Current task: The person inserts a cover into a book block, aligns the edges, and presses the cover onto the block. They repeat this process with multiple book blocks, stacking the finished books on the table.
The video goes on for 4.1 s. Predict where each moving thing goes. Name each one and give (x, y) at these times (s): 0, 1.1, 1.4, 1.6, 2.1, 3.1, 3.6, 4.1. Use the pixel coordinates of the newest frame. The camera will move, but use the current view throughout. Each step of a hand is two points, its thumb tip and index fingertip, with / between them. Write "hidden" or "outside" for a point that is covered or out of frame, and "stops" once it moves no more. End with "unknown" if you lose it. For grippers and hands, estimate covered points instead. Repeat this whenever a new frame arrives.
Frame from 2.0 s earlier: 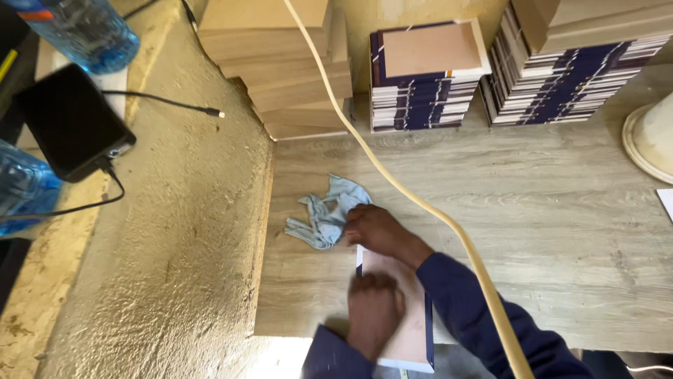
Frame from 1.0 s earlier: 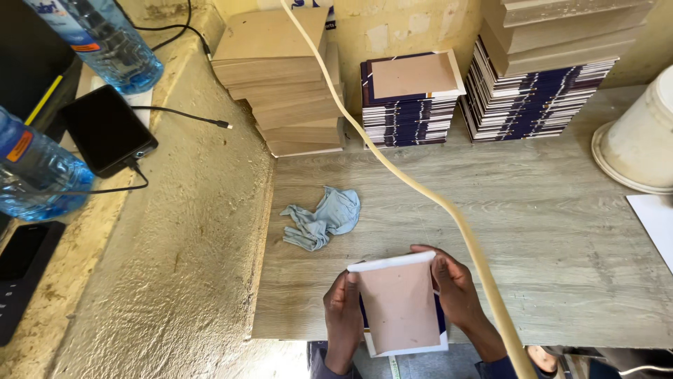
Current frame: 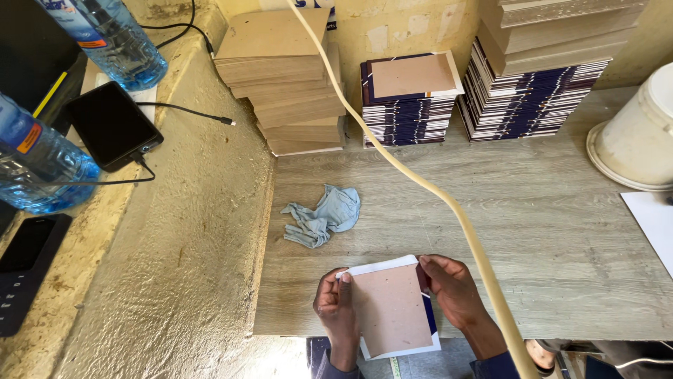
light blue cloth rag: (326, 216) (326, 216) (326, 216) (326, 216) (326, 216) (375, 223) (332, 220) (332, 220)
cover board with navy printed wrap: (392, 308) (402, 305) (400, 313) (388, 290) (386, 289) (385, 292) (385, 294) (416, 327)
left hand: (344, 282)/(345, 278) (358, 275)/(363, 287) (364, 271)/(364, 282) (356, 250)/(359, 251) (366, 264)/(365, 239) (374, 272)/(374, 254) (367, 282)/(359, 262) (387, 294)/(383, 278)
right hand: (426, 267)/(417, 264) (439, 258)/(432, 267) (419, 266)/(421, 282) (402, 246)/(399, 243) (383, 267)/(393, 261) (400, 250)/(399, 257) (407, 289)/(409, 284) (452, 355)/(466, 374)

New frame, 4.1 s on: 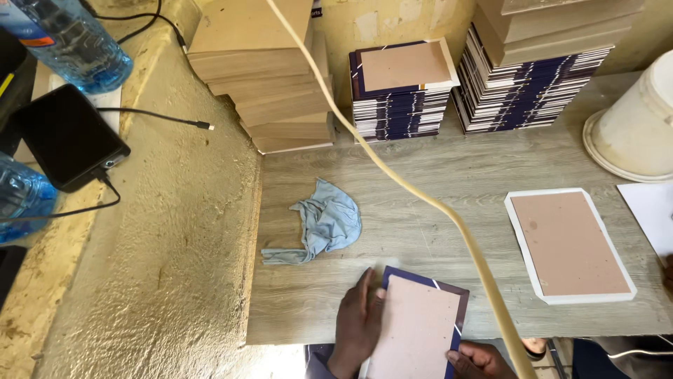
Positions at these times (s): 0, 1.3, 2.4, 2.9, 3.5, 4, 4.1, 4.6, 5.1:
cover board with navy printed wrap: (414, 332) (418, 65) (407, 68) (401, 69) stops
cover board with navy printed wrap: (569, 244) (569, 244) (569, 244) (569, 244) (568, 243) (588, 258) (579, 266) (565, 249) (413, 333)
left hand: (383, 300)/(379, 282) (364, 292)/(368, 289) (378, 77)/(362, 89) (478, 225)/(486, 216) (558, 313)/(558, 312) unknown
right hand: (450, 355)/(464, 374) (427, 114)/(401, 88) (453, 58)/(447, 71) (521, 150)/(502, 147) (644, 316)/(642, 308) (634, 304)/(643, 283) (625, 302)/(637, 279) (618, 292)/(620, 265) (469, 311)/(478, 303)

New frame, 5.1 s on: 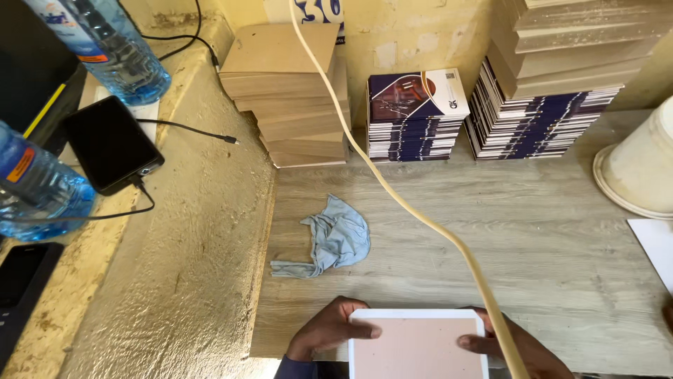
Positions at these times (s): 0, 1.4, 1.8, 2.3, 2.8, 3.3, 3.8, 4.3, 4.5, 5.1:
light blue cloth rag: (336, 237) (336, 237) (336, 237) (406, 238) (400, 236) (382, 244) (337, 241) (356, 268) stops
cover board with navy printed wrap: (417, 350) (407, 295) (408, 309) (406, 297) (411, 298) (404, 301) (400, 302) (415, 349) (402, 345) outside
left hand: (374, 331)/(386, 315) (395, 295)/(389, 269) (392, 294)/(390, 269) (392, 296)/(389, 268) (392, 297)/(394, 269) (394, 297)/(394, 276) (398, 296)/(399, 283) (425, 377)/(425, 367) (400, 356)/(392, 344) (347, 372)/(346, 363)
right hand: (474, 334)/(483, 326) (402, 298)/(413, 269) (409, 281)/(418, 266) (423, 270)/(423, 268) (426, 268)/(432, 267) (426, 277)/(427, 279) (379, 266)/(374, 268) (441, 286)/(452, 286) (456, 316)/(462, 323) (377, 270)/(357, 256)

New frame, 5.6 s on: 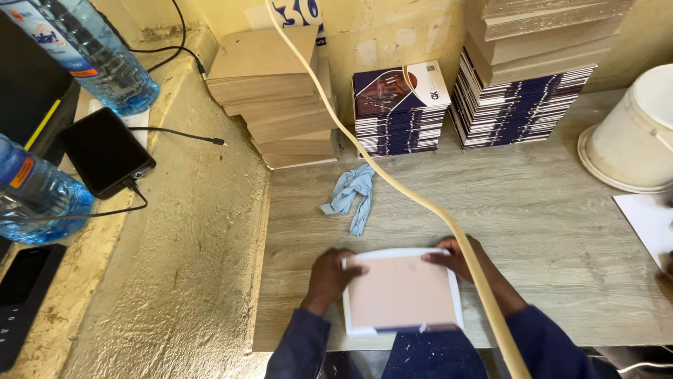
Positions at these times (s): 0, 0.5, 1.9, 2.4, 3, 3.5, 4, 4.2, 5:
light blue cloth rag: (352, 193) (352, 193) (349, 195) (372, 211) (343, 211) (380, 175) stops
cover board with navy printed wrap: (401, 291) (394, 274) (392, 275) (396, 277) (388, 275) (394, 279) (389, 318) (390, 317) (391, 323)
left hand: (368, 280)/(359, 272) (373, 268)/(372, 261) (379, 265)/(372, 250) (380, 271)/(373, 250) (382, 273)/(376, 261) (418, 342)/(418, 370) (387, 346)/(386, 375) (382, 339)/(385, 365) (352, 285)/(364, 294)
right hand: (423, 267)/(433, 271) (376, 268)/(388, 250) (362, 232)/(364, 226) (400, 253)/(405, 257) (361, 251)/(359, 253) (418, 243)/(409, 229) (408, 296)/(428, 300) (397, 301)/(414, 304) (418, 281)/(401, 278)

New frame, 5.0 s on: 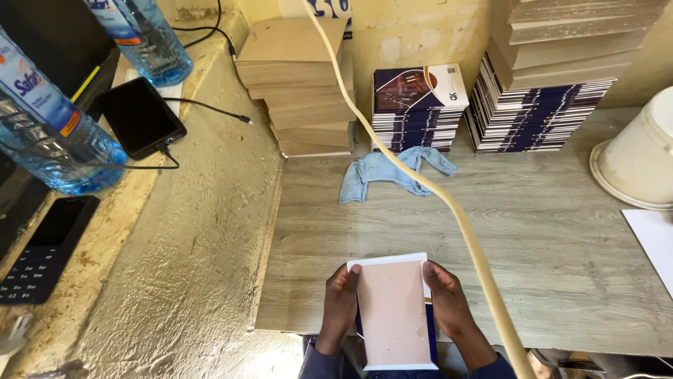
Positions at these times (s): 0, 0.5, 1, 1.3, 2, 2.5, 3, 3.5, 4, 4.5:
light blue cloth rag: (392, 169) (392, 169) (392, 169) (392, 169) (392, 169) (392, 169) (392, 169) (392, 169) (376, 196) (382, 205)
cover board with navy printed wrap: (393, 312) (398, 321) (398, 315) (406, 321) (412, 310) (411, 316) (400, 281) (398, 288) (394, 290) (393, 289)
left hand: (358, 271)/(369, 281) (360, 285)/(364, 278) (365, 279)/(367, 272) (371, 279)/(371, 273) (367, 276)/(375, 269) (372, 276)/(377, 282) (371, 239)/(374, 236) (379, 256)/(377, 237) (383, 260)/(382, 243) (382, 261)/(381, 244)
right hand: (423, 273)/(406, 270) (423, 272)/(424, 260) (435, 270)/(429, 264) (433, 271)/(428, 274) (453, 269)/(446, 271) (457, 271)/(449, 271) (414, 237)/(414, 233) (400, 261)/(408, 251) (394, 231)/(389, 230) (408, 247)/(411, 253)

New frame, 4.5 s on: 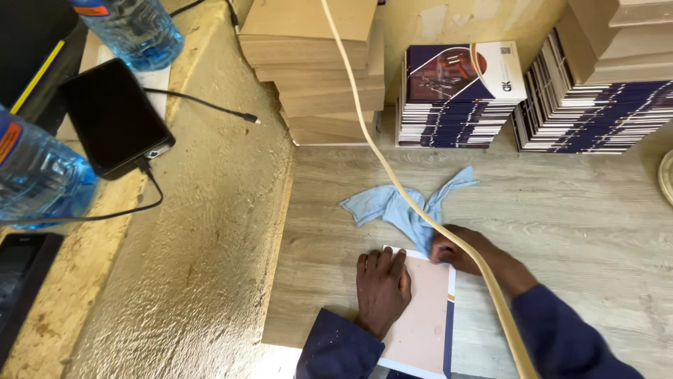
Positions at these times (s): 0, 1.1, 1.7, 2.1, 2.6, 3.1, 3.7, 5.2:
light blue cloth rag: (408, 210) (381, 201) stops
cover board with navy printed wrap: (415, 311) (445, 349) (425, 341) (430, 345) (424, 348) (407, 343) (423, 343) (422, 326)
right hand: (434, 258)/(436, 265) (464, 331)/(480, 329) (464, 308)/(451, 313) (462, 302)/(461, 311) (453, 298)/(457, 295) (454, 304)/(450, 306) (461, 295)/(458, 301) (444, 276)/(436, 287)

